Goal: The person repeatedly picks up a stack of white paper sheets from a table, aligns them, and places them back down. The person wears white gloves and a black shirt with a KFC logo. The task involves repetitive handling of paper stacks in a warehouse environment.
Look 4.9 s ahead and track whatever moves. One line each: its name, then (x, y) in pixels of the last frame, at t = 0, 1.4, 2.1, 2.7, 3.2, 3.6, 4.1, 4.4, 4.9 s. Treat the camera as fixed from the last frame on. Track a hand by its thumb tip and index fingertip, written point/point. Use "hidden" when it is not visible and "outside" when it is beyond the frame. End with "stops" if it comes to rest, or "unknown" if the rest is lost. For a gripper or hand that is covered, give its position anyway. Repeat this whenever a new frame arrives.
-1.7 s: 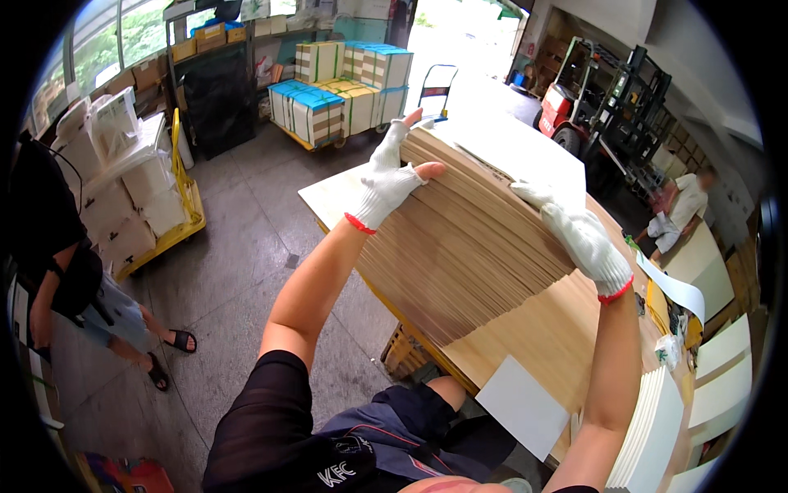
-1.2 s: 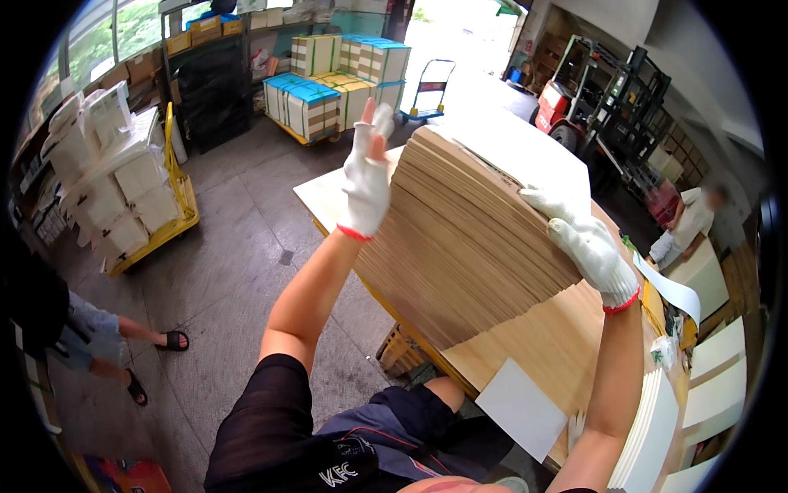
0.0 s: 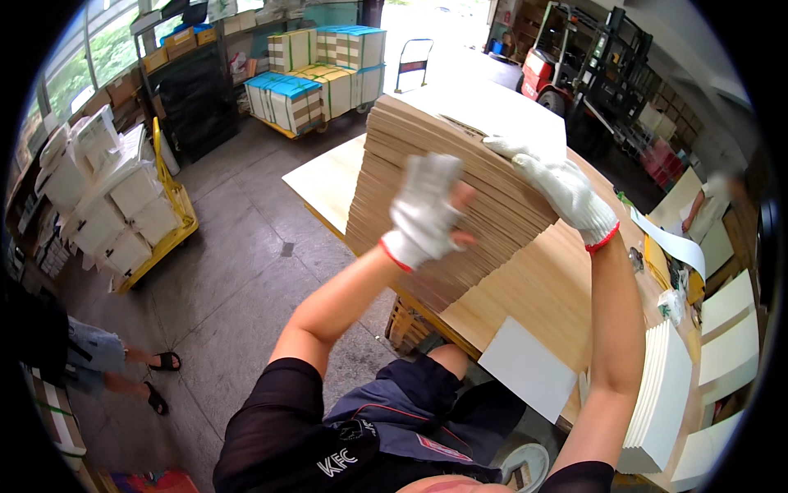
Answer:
cream paper pad: (670, 394) (670, 394) (670, 394) (670, 394) (668, 409) (669, 396) (617, 342) (554, 319) (553, 322)
stained white glove with red cuff: (585, 385) (585, 385) (597, 399) stops
left hand: (476, 240)/(471, 182) (513, 320)/(537, 266) (597, 390)/(610, 375) (641, 404)/(634, 414) (660, 392)/(654, 398) (650, 393)/(648, 394) (580, 309)/(582, 293) (507, 306)/(507, 294) (475, 354)/(488, 315)
right hand: (523, 160)/(498, 149) (517, 168)/(496, 152) (570, 400)/(577, 395) (556, 448)/(570, 439) (604, 467)/(618, 460) (637, 472)/(654, 459) (629, 409)/(617, 408) (571, 373)/(561, 383) (542, 400)/(569, 388)

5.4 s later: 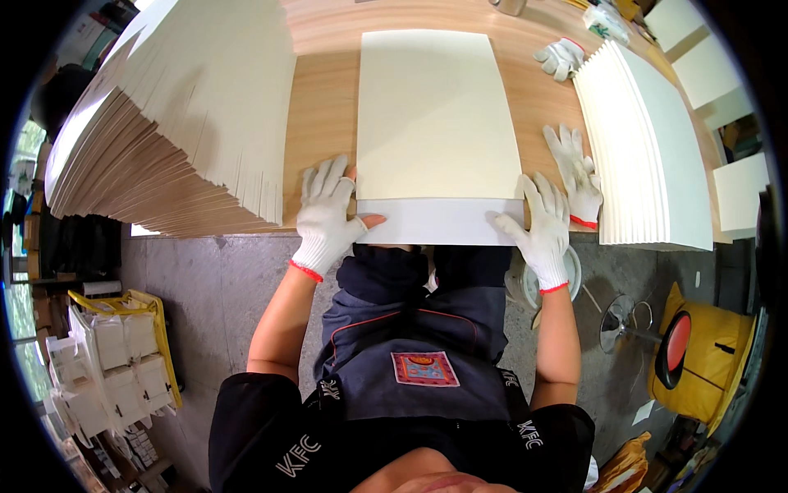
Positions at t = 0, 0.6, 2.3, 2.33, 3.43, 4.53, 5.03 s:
printed kraft label strip: hidden hidden hidden hidden hidden (448, 211) (442, 173)
left hand: (378, 220)/(351, 178) (376, 219)/(349, 181) (384, 231)/(382, 180) (387, 234)/(387, 183) (371, 214)/(363, 173) (393, 204)/(387, 195) (400, 168)/(382, 156)

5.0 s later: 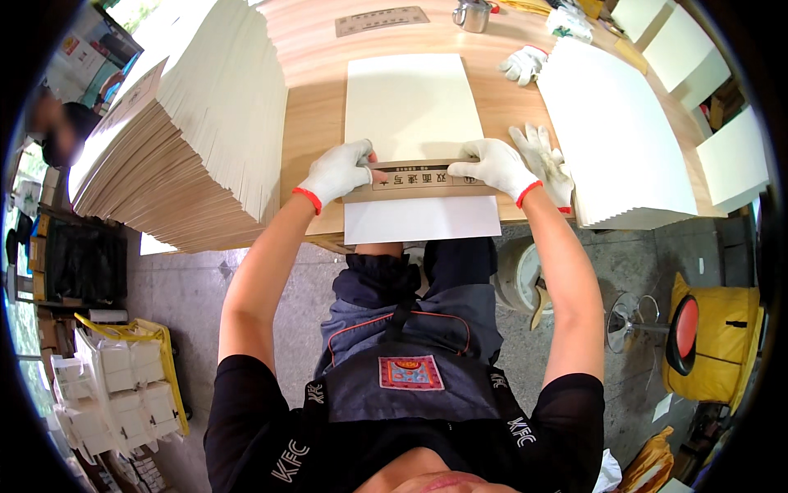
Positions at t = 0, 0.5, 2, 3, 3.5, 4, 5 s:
cream paper pad: (412, 120) (413, 121) (414, 114) (411, 124) (410, 117) (416, 117) outside
stained white glove with red cuff: (545, 163) (545, 163) (545, 163) (339, 204) (533, 166) (545, 188) (545, 188)
printed kraft label strip: (421, 180) (415, 181) (413, 179) (420, 180) (420, 179) (418, 179) (328, 106)
left hand: (383, 178)/(367, 170) (376, 179)/(369, 169) (380, 176)/(442, 183) (386, 171)/(450, 181) (415, 188)/(440, 176) (351, 195)/(360, 195) (176, 143)/(185, 100)
right hand: (453, 172)/(469, 167) (451, 169)/(465, 168) (459, 163)/(467, 159) (344, 209)/(344, 184) (516, 164)/(513, 141) (497, 193)/(474, 178) (479, 54)/(464, 32)

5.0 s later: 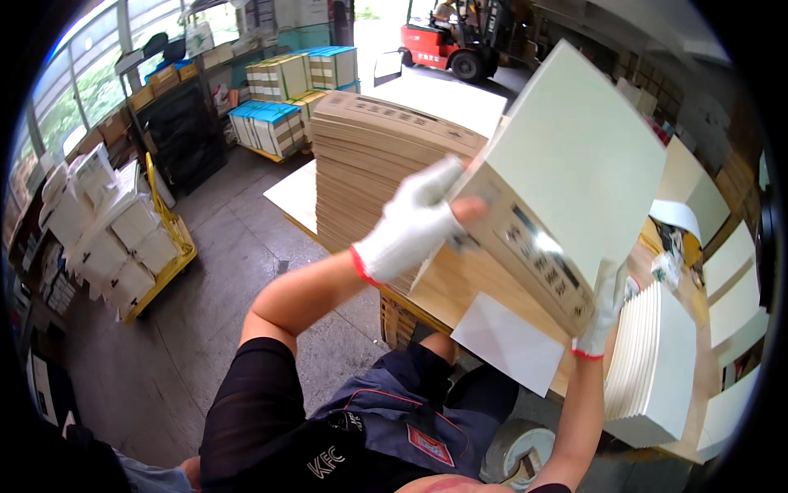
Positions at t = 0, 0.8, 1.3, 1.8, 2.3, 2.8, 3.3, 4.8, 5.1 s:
cream paper pad: (569, 185) (421, 101) (459, 105) stops
cream paper pad: (672, 357) (672, 357) (672, 357) (672, 357) (668, 364) (664, 356) (634, 330) (529, 293) (528, 293)
printed kraft label strip: (532, 253) (411, 121) (437, 116) (437, 116) (437, 116) hidden hidden hidden hidden
left hand: (483, 204)/(479, 176) (332, 101)/(334, 107) (352, 112)/(340, 73) (605, 395)/(635, 382) (619, 377)/(634, 380) (653, 359)/(647, 357) (609, 303)/(612, 294) (454, 330)/(455, 298) (453, 329)/(453, 299)
right hand: (604, 270)/(603, 250) (498, 127)/(504, 145) (493, 182)/(499, 181) (505, 386)/(501, 385) (545, 416)/(545, 408) (642, 425)/(657, 417) (667, 409)/(646, 405) (527, 374)/(562, 361) (526, 375)/(561, 361)

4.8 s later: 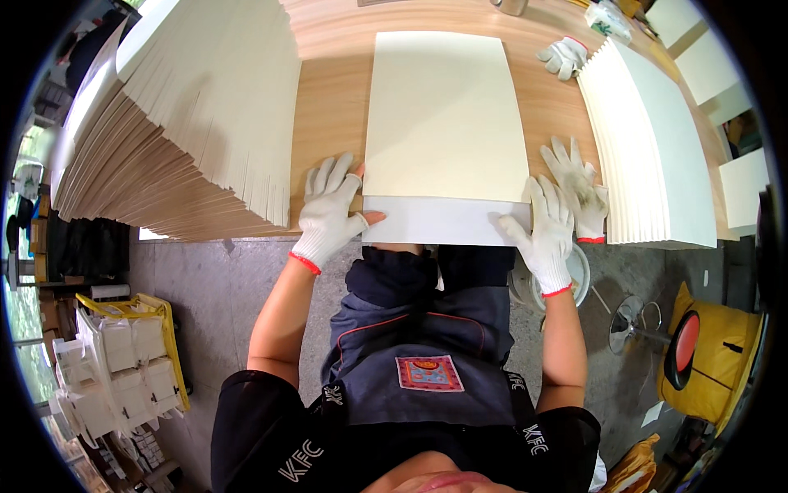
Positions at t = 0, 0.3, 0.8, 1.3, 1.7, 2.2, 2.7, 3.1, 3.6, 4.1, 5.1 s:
stained white glove with red cuff: (579, 187) (579, 187) (579, 187) (579, 187) (579, 187) (579, 187) (579, 187) (579, 187) (579, 187) (579, 187) (382, 194)
printed kraft label strip: hidden hidden hidden hidden hidden hidden (457, 217) (448, 189) (442, 172) (438, 172) (453, 178)
left hand: (379, 217)/(357, 180) (378, 217)/(355, 182) (376, 216)/(353, 181) (379, 214)/(357, 177) (380, 212)/(359, 171) (402, 238)/(408, 191) (395, 207)/(395, 201) (404, 189)/(391, 179) (402, 171)/(383, 163) (402, 168)/(469, 178) (406, 166)/(460, 174)
right hand: (500, 220)/(537, 182) (499, 221)/(536, 181) (497, 220)/(534, 179) (499, 219)/(536, 178) (501, 217)/(535, 177) (504, 216)/(538, 174) (501, 182)/(502, 172) (497, 190)/(503, 179) (491, 167)/(505, 165) (498, 163)/(509, 156) (383, 211)/(386, 179)

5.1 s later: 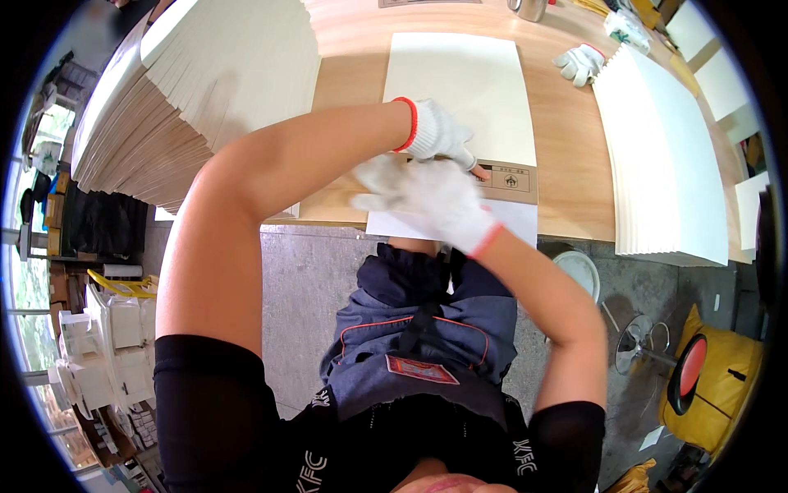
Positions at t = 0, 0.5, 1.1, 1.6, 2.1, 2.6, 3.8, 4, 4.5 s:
cream paper pad: (461, 108) (460, 103) (465, 98) (456, 89) outside (159, 36) outside stops
cream paper pad: (677, 148) (677, 148) (677, 148) (677, 148) (677, 148) (677, 148) (677, 148) (682, 164) (684, 167)
stained white glove with red cuff: (392, 187) (603, 206) (611, 209) stops
printed kraft label strip: (465, 177) (457, 173) (459, 159) (457, 137) (126, 48) (160, 58) hidden hidden hidden
left hand: (420, 163)/(473, 175) (426, 216)/(445, 200) (397, 147)/(410, 149) (393, 122)/(389, 122) (34, 150)/(45, 114) (93, 133)/(106, 130) (664, 206)/(650, 199) (651, 192)/(650, 191) (652, 197)/(654, 200)
right hand: (393, 205)/(398, 174) (547, 188)/(546, 163) (539, 162)/(536, 151) (537, 122)/(524, 111) outside outside (543, 277)/(535, 271) (572, 287)/(564, 275) (604, 300)/(603, 282)

